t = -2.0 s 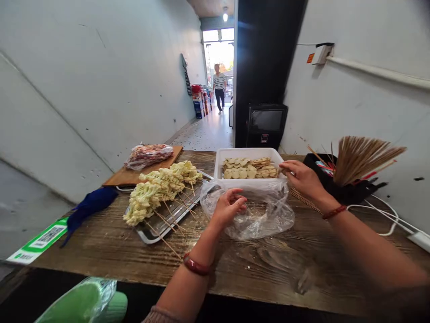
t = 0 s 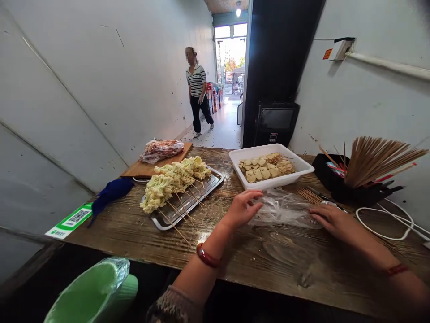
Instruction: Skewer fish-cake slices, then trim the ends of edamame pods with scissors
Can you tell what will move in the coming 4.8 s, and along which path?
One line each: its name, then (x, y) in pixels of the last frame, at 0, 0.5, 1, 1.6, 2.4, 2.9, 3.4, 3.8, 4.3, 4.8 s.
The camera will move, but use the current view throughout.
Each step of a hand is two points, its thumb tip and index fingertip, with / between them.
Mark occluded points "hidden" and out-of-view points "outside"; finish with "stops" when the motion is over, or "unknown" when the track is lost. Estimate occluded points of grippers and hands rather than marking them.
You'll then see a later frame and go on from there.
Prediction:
clear plastic bag: (282, 209) (291, 206) stops
cauliflower skewer: hidden hidden hidden hidden (205, 175) (206, 162) (209, 160) (209, 190) (204, 195) (204, 195)
left hand: (262, 205)/(266, 197) (193, 214)/(193, 211) (175, 227)/(177, 223) (147, 222)/(153, 216) (185, 202)/(184, 195) (181, 198)/(181, 193) (184, 186)/(188, 177) (185, 199)/(190, 194) (187, 201)/(193, 191) (196, 203)/(195, 191)
right hand: (313, 216)/(308, 216) (241, 218)/(233, 216) (217, 192)/(212, 192) (218, 228)/(210, 230) (197, 183)/(202, 186) (205, 189)/(203, 189) (239, 163)/(237, 168) (230, 169)/(226, 174) (210, 172)/(205, 174) (238, 181)/(238, 187)

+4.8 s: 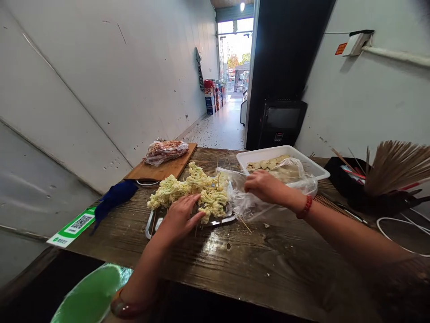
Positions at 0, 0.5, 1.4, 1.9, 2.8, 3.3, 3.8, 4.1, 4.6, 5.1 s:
clear plastic bag: (269, 193) (269, 193) (289, 211) (296, 222) stops
cauliflower skewer: hidden hidden hidden hidden (199, 179) (200, 178) (197, 175) (202, 167) (216, 148) (199, 183)
left hand: (205, 211)/(204, 196) (217, 205)/(216, 187) (218, 187)/(221, 187) (213, 191)/(217, 186) (181, 215)/(186, 209) (194, 215)/(197, 212) (188, 209)/(193, 214) (195, 212)/(198, 210) (183, 226)/(187, 218) (184, 240)/(189, 238)
right hand: (251, 188)/(251, 193) (228, 176)/(228, 163) (262, 181)/(263, 183) (242, 209)/(235, 202) (203, 198)/(204, 204) (197, 198)/(202, 203) (193, 194)/(197, 209) (189, 197)/(192, 206) (219, 176)/(219, 185) (217, 182)/(214, 187)

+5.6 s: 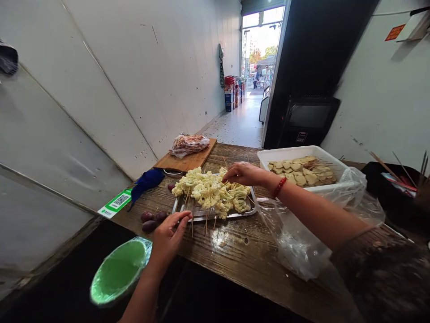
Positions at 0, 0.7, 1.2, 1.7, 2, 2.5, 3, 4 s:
cauliflower skewer: hidden hidden hidden (195, 178) (204, 168) (223, 161) hidden hidden
left hand: (188, 218)/(191, 214) (198, 209)/(205, 202) (188, 205)/(188, 201) (194, 204)/(194, 209) (188, 206)/(189, 209) (198, 202)/(197, 206) (194, 196)/(193, 201) (211, 196)/(206, 208)
right hand: (229, 180)/(222, 183) (216, 183)/(214, 187) unknown

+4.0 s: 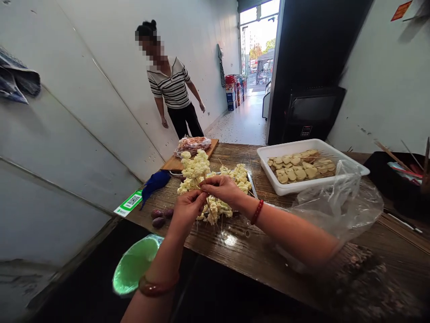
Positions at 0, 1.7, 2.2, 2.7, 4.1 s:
bunch of cauliflower skewers: (196, 168) hidden (201, 182) (201, 182) hidden
left hand: (209, 193)/(206, 204) (187, 210)/(188, 207) (184, 191)/(179, 187) unknown

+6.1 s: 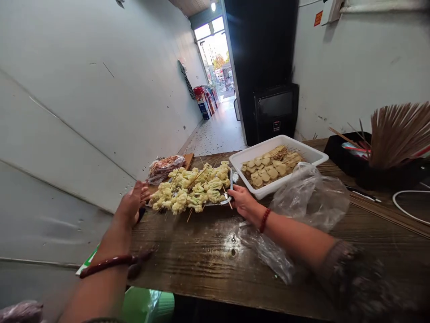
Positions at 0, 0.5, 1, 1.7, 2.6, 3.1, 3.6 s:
clear plastic bag: (302, 211) (302, 211) (302, 211) (358, 230) (356, 209) (359, 205) outside
metal tray of cauliflower skewers: (191, 188) (202, 186) (214, 183) (217, 182) stops
left hand: (142, 180)/(150, 183) (162, 217)/(173, 213) (202, 248)/(205, 239) (214, 248)/(213, 242) (232, 287)/(226, 270) (230, 282)/(223, 262) (286, 261)/(274, 233)

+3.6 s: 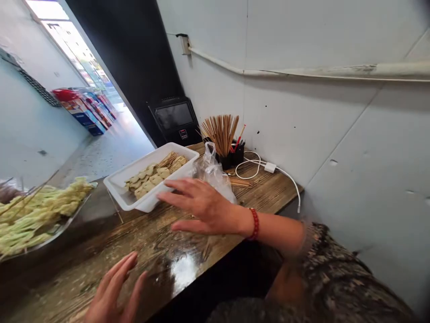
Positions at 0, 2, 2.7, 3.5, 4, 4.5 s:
white plastic tub of fish-cake skewers: (153, 176) (69, 213) (70, 216) stops
clear plastic bag: (214, 178) (199, 201) (163, 242) (68, 273) (122, 261) (107, 277)
left hand: (146, 278)/(137, 257) (86, 237)/(64, 229) (150, 265)/(147, 243) outside (102, 318)/(104, 285) (32, 320)/(61, 301)
right hand: (172, 241)/(155, 215) (197, 235)/(194, 242) (161, 246)/(153, 231) (132, 230)/(121, 219) (141, 253)/(95, 240) (113, 241)/(99, 218)

